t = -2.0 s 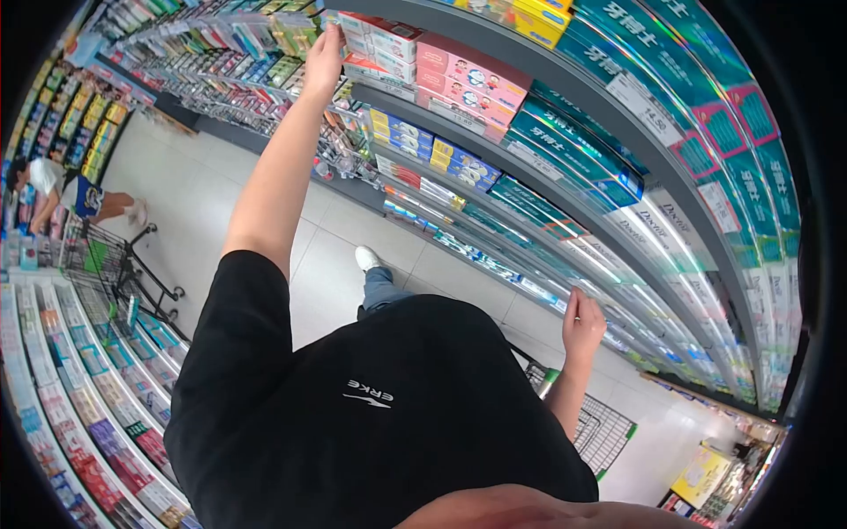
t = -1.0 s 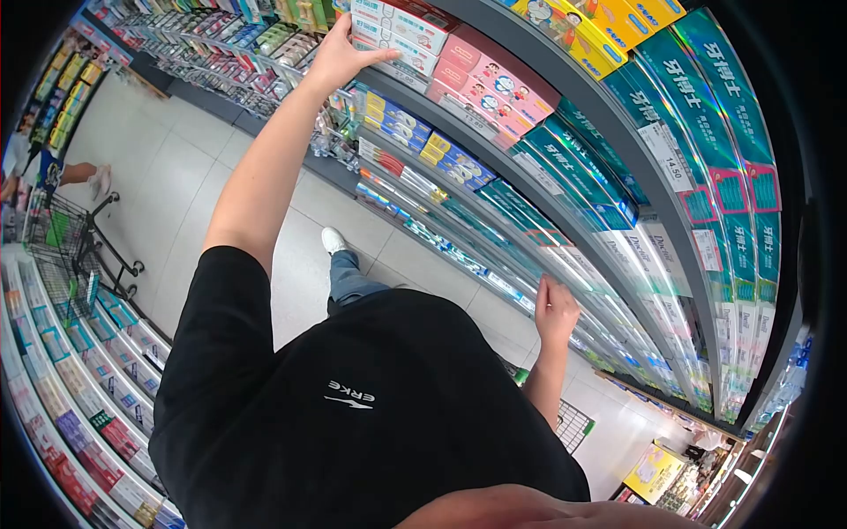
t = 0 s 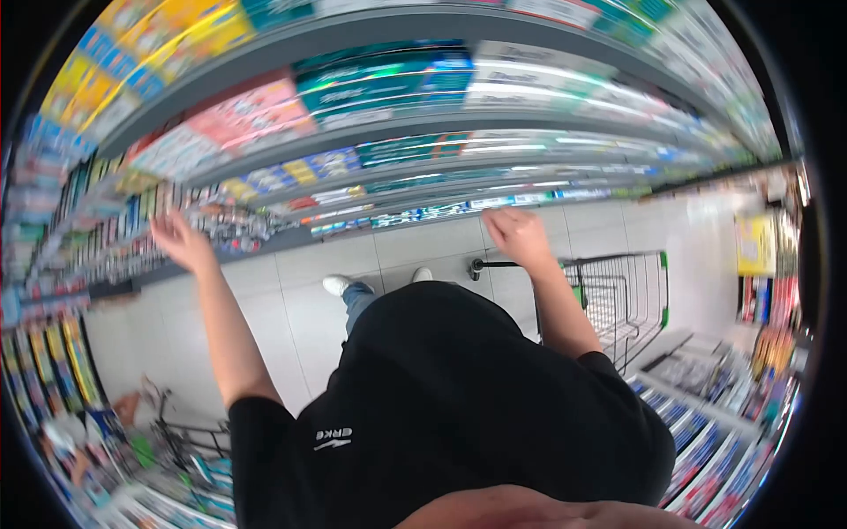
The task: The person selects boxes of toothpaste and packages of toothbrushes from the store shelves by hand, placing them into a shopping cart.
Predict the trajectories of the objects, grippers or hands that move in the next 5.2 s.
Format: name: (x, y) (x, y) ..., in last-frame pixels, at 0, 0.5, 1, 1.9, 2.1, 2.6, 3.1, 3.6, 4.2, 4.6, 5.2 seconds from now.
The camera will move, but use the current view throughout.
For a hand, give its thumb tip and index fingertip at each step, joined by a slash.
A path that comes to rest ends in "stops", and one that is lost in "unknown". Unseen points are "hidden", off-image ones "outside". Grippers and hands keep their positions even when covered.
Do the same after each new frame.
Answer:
shopping cart with green trim: (609, 307) (609, 307) (604, 350) (641, 395) (649, 414) (652, 418) (664, 410) (678, 383) (691, 371) (694, 376) (687, 395)
left hand: (181, 210)/(160, 214) (307, 377)/(297, 372) (350, 334)/(347, 333) (456, 371)/(456, 354) (557, 386)/(576, 367) (586, 388)/(559, 380) (602, 418)/(577, 410) (622, 420)/(609, 413) (641, 408)/(629, 404) (642, 411)/(631, 408) (632, 432)/(621, 433)
right hand: (487, 220)/(490, 219) (532, 286)/(555, 265) (541, 374)/(555, 372) (566, 418)/(568, 418) (573, 421)/(575, 422) (600, 431)/(595, 436) (619, 436)/(615, 441) (642, 426)/(640, 430) (659, 411)/(658, 414) (665, 404)/(664, 408) (666, 407)/(665, 409)

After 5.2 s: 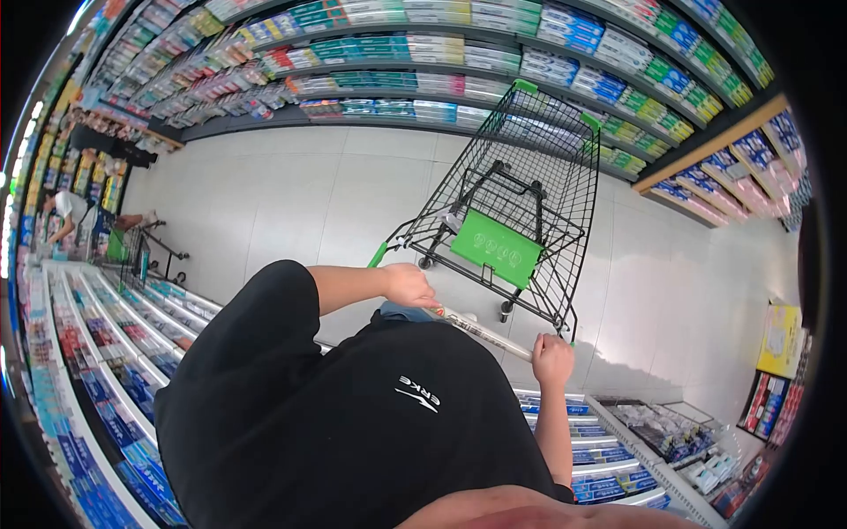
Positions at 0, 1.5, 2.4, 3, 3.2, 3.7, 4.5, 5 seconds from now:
shopping cart with green trim: (513, 209) (486, 257) (426, 227) (373, 156) (360, 153) (319, 130) (275, 114) (252, 103)
left hand: (434, 306)/(416, 299) (495, 358)/(476, 360) (457, 316)/(441, 325) (410, 247)/(400, 259) (395, 235)/(386, 248) (369, 192)/(362, 208) (332, 156)/(321, 175) (302, 141)/(292, 159)
right hand: (541, 336)/(544, 347) (573, 299)/(578, 301) (534, 228)/(538, 217) (477, 156)/(480, 147) (459, 144)/(463, 136) (418, 101)/(422, 99) (371, 72)/(376, 72) (335, 61)/(342, 61)

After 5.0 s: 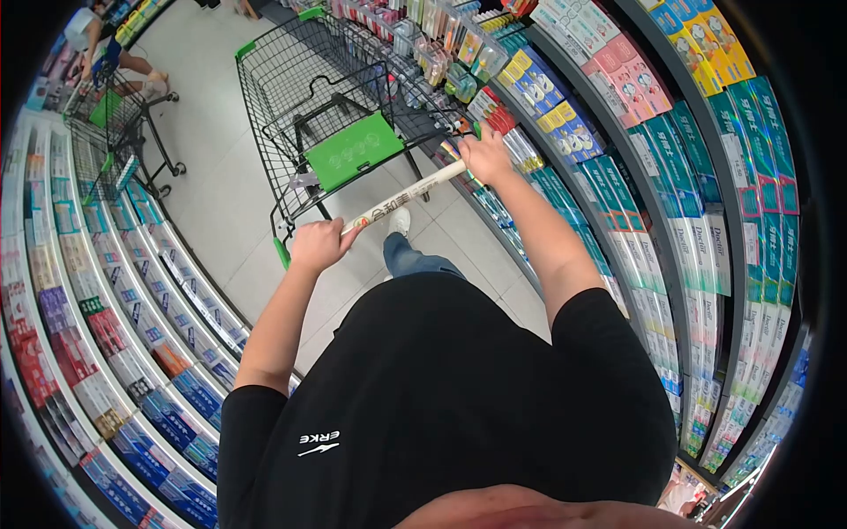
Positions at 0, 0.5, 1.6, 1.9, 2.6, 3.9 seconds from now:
shopping cart with green trim: (331, 116) (320, 69) (321, 39) (317, 41) (312, 45) (311, 63)
red and blue Doraemon toothbrush pack: hidden outside outside outside outside (342, 118)
left hand: (358, 231)/(333, 238) (333, 181)/(307, 192) (322, 136)/(300, 146) (323, 135)/(300, 146) (321, 136)/(298, 148) (331, 160)/(307, 171)
right hand: (460, 144)/(465, 144) (432, 104)/(440, 101) outside outside outside (345, 102)/(351, 102)

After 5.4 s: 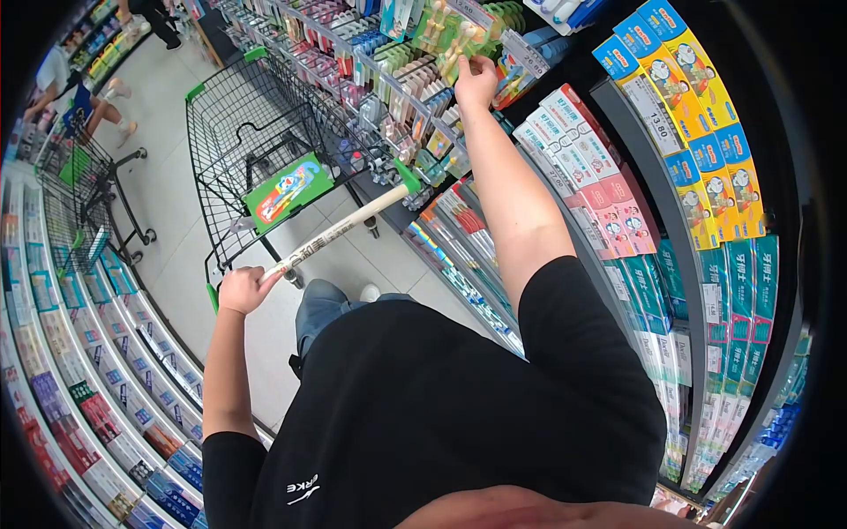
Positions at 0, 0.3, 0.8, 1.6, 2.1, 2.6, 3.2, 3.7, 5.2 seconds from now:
shopping cart with green trim: (265, 156) (262, 152) (259, 154) (238, 159) (230, 148) (238, 159) (256, 157) (256, 161) (272, 161)
green cartoon toothbrush pack: (461, 50) (451, 67) (420, 74) (282, 191) (244, 192) (220, 186) (262, 185) (278, 192) (297, 192)
left hand: (276, 275)/(256, 285) (273, 272)/(252, 282) (274, 268)/(253, 279) (265, 261)/(250, 257) (237, 243)/(231, 229) (206, 222)/(211, 225) (241, 202)/(244, 204) (258, 201)/(260, 204) (279, 216)/(266, 193)
right hand: (459, 60)/(477, 58) (468, 64)/(474, 65) (451, 65)/(454, 66) (311, 184)/(313, 183) (275, 191)/(277, 188) (317, 214)/(338, 211) (314, 216)/(337, 218) (307, 225)/(330, 229) (314, 228)/(335, 230)

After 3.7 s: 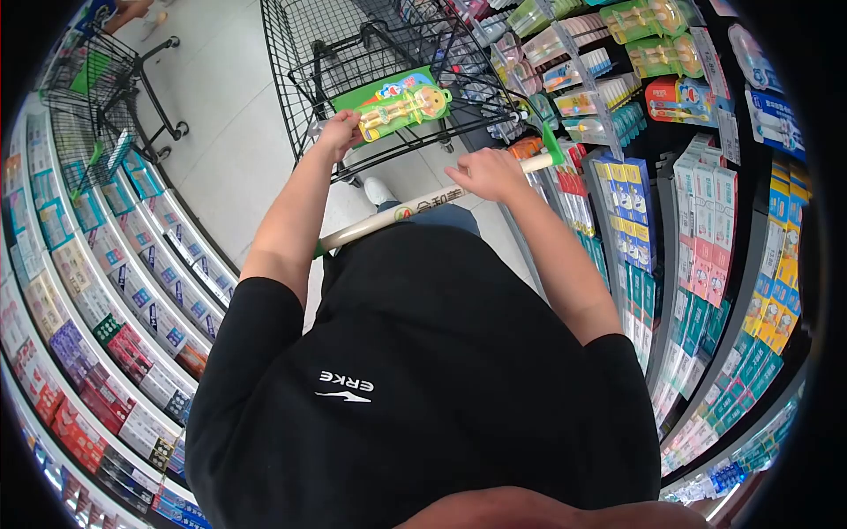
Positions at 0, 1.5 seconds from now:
left hand: (359, 112)/(361, 116) (377, 129)/(360, 98)

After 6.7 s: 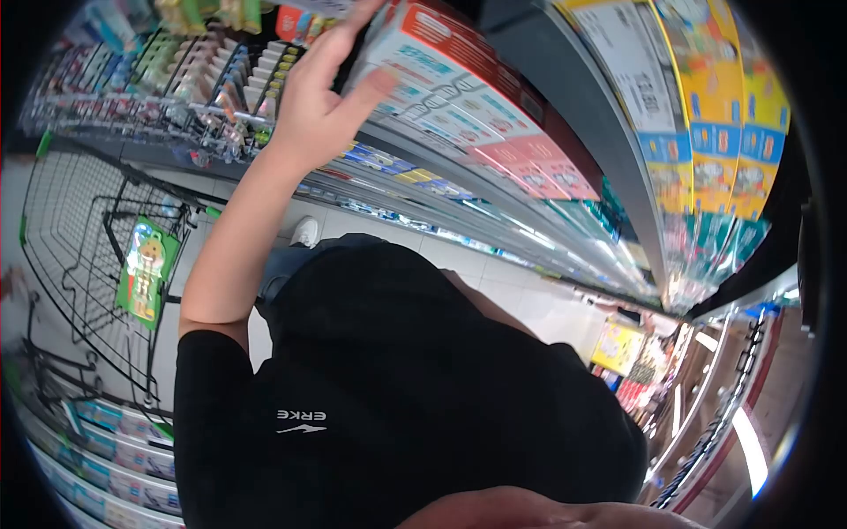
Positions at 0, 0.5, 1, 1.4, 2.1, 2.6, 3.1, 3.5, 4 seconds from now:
left hand: (394, 77)/(373, 0) (390, 60)/(387, 17) (330, 134)/(305, 75) (266, 240)/(249, 205) (251, 246)/(248, 213) (248, 248)/(243, 215) (245, 243)/(240, 212) (248, 238)/(241, 206) (250, 236)/(245, 204)
right hand: (425, 281)/(424, 281) (418, 288)/(419, 282) (413, 278)/(413, 277) (410, 282)/(411, 281) (585, 254)/(613, 250) (588, 254)/(615, 247) (558, 347)/(560, 347) (557, 379)/(558, 377) (634, 271)/(646, 265)

